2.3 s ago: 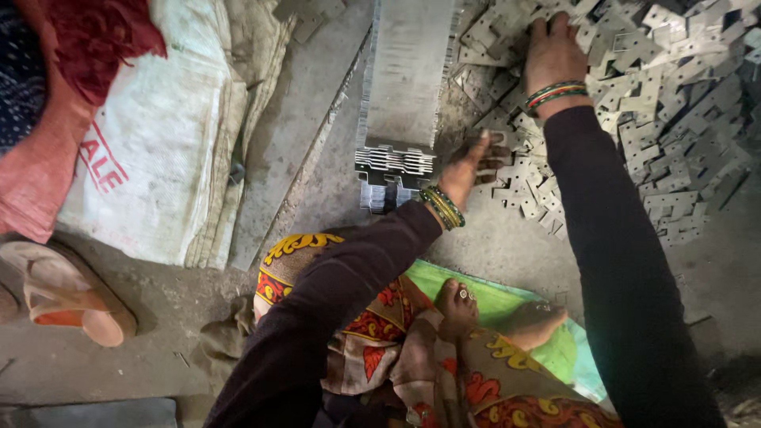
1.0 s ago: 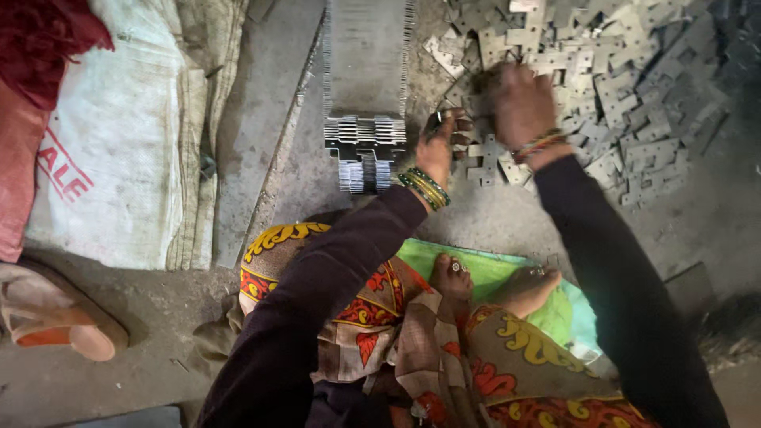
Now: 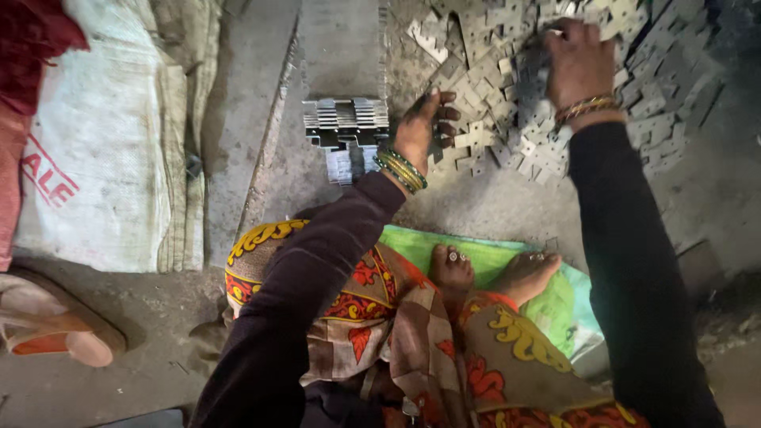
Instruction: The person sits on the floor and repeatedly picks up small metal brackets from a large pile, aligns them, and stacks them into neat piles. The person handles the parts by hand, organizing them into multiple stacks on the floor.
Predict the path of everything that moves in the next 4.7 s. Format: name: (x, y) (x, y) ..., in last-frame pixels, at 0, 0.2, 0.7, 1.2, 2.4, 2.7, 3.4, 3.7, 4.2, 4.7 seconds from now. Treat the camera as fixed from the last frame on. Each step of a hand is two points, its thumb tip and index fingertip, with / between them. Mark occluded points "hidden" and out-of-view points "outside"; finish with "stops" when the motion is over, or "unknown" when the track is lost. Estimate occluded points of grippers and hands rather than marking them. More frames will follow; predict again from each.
stack of metal brackets: (435, 125) (436, 126) (454, 107) (437, 106) (435, 120) (446, 115) (458, 132) (440, 123) (441, 111) (448, 109)
flat notched metal bracket: (549, 42) (546, 60) hidden hidden hidden hidden hidden hidden hidden hidden
flat notched metal bracket: hidden hidden hidden hidden hidden hidden (542, 144) (540, 98) hidden hidden
left hand: (433, 93)/(452, 102) (441, 90)/(460, 101) (416, 68)/(448, 76) (432, 71)/(448, 68) (436, 79)/(453, 93) (427, 71)/(468, 94) (459, 89)/(485, 118) (435, 75)/(459, 99) (430, 66)/(462, 80) (456, 74)/(469, 71)
right hand: (563, 68)/(553, 46) (566, 65)/(569, 53) (532, 84)/(548, 65) (517, 81)/(510, 73) (524, 137)/(534, 121) (481, 162)/(512, 130) (536, 160)/(567, 128) (552, 127)/(574, 82) (544, 34)/(547, 33) (528, 0)/outside

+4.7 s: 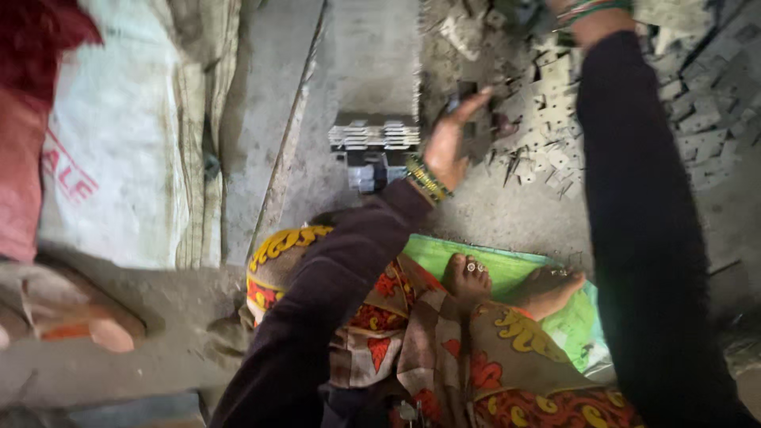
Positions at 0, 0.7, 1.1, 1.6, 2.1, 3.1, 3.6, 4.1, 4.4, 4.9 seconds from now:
stack of metal brackets: (473, 122) (467, 104) (466, 111) (468, 122) (452, 112) (477, 135) (477, 118) (483, 117) (464, 102) (468, 110)
flat notched metal bracket: hidden hidden hidden hidden hidden hidden hidden (543, 91) (569, 93) hidden
left hand: (485, 89)/(498, 84) (483, 81)/(498, 83) (460, 91)/(484, 86) (451, 83)/(475, 71) (455, 83)/(477, 87) (456, 85)/(504, 112) (469, 88)/(507, 93) (485, 84)/(510, 95) (476, 78)/(499, 75) (461, 70)/(488, 80)

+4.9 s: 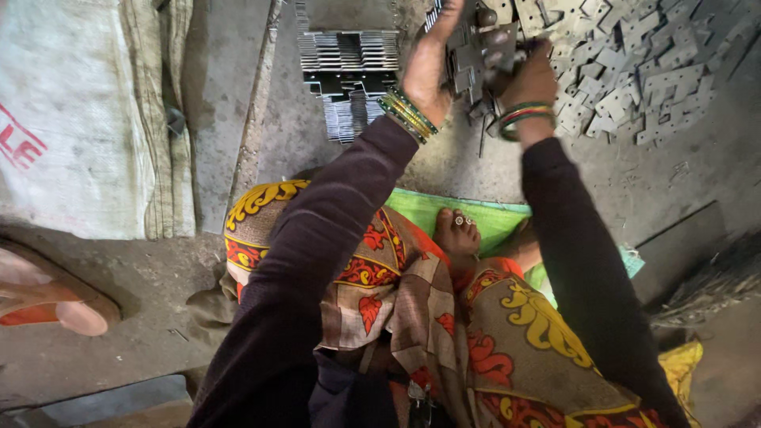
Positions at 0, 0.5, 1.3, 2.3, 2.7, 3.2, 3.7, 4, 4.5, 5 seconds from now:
stack of metal brackets: (461, 50) (460, 50) (479, 59) (487, 103) (491, 88) (514, 85) (493, 63) (486, 66) (487, 65) (461, 60)
left hand: (453, 0)/(483, 13) (445, 7)/(478, 9) (470, 17)/(507, 22) (499, 53)/(518, 78) (509, 66)/(518, 66) (506, 59)/(535, 73) (488, 52)/(508, 59) (478, 35)/(519, 39) (466, 22)/(518, 26) (476, 49)/(472, 40)
right hand: (499, 71)/(544, 40) (458, 96)/(468, 98) (524, 116)/(544, 106) (607, 49)/(608, 34) (561, 57)/(576, 45) (624, 15)/outside (559, 73)/(597, 45) (574, 70)/(580, 60) (545, 95)/(568, 77) (555, 82)/(559, 70)

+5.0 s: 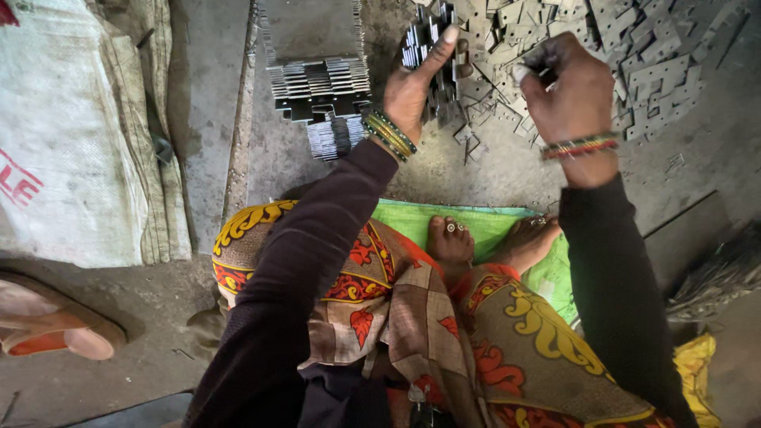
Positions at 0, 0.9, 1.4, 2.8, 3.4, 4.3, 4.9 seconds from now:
stack of metal brackets: (434, 62) (470, 136) (464, 127) (471, 112) stops
left hand: (446, 51)/(445, 41) (462, 106)/(494, 113) (469, 108)/(485, 109) (456, 94)/(494, 88) (455, 94)/(482, 90) (480, 102)/(497, 104) (473, 99)/(483, 104)
right hand: (531, 78)/(534, 65) (640, 95)/(657, 55) (578, 130)/(591, 110) (578, 103)/(634, 67) (620, 96)/(671, 77) (562, 163)/(576, 146) (550, 128)/(563, 118)

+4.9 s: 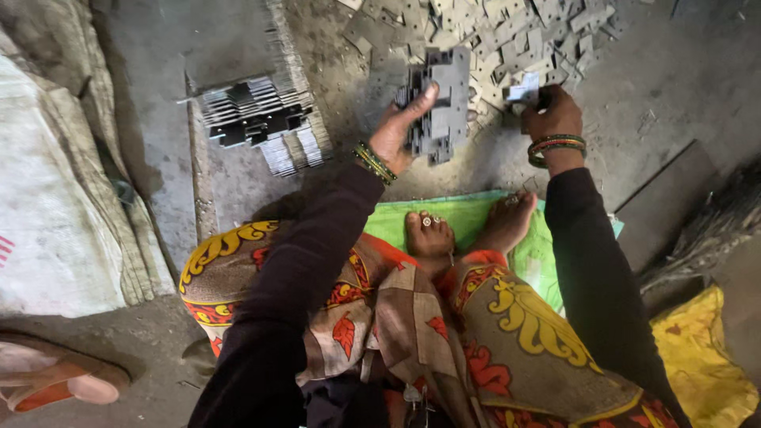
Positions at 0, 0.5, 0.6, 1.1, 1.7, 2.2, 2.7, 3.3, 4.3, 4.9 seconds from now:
stack of metal brackets: (436, 105) (428, 114) (432, 111) (428, 103) (438, 100) (431, 92) (414, 84) (381, 126) (417, 152) (425, 155)
flat notched metal bracket: hidden hidden (568, 83) (503, 76) hidden hidden hidden hidden hidden hidden
flat notched metal bracket: hidden hidden hidden hidden hidden hidden (409, 157) (445, 95) hidden hidden
left hand: (431, 95)/(446, 96) (401, 85)/(443, 84) (387, 86)/(448, 82) (406, 90)/(427, 82) (413, 86)/(436, 79) (387, 85)/(428, 76) (373, 59)/(415, 48) (354, 112)/(379, 98) (408, 183)/(403, 108) (415, 188)/(406, 130)
right hand: (524, 107)/(536, 94) (566, 92)/(606, 70) (559, 100)/(588, 89) (536, 96)/(554, 69) (554, 52)/(581, 31) (540, 14)/outside (429, 161)/(434, 147) (468, 77)/(471, 65) (428, 178)/(424, 130) (435, 182)/(459, 131)

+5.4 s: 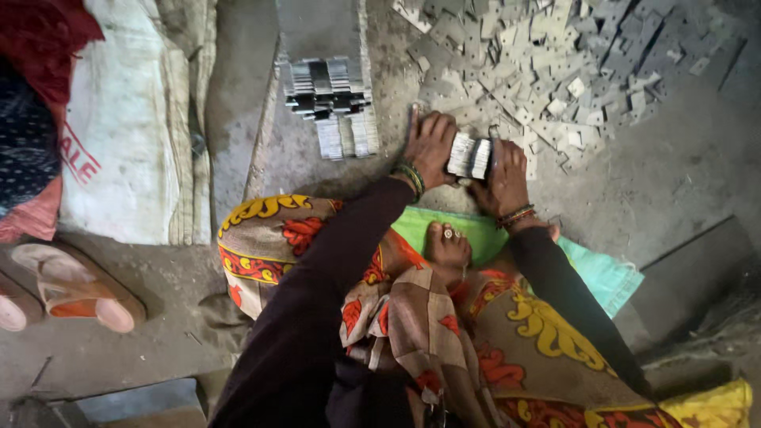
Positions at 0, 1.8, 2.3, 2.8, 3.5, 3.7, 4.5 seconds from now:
flat notched metal bracket: hidden hidden hidden hidden (652, 69) (669, 55) (707, 27)

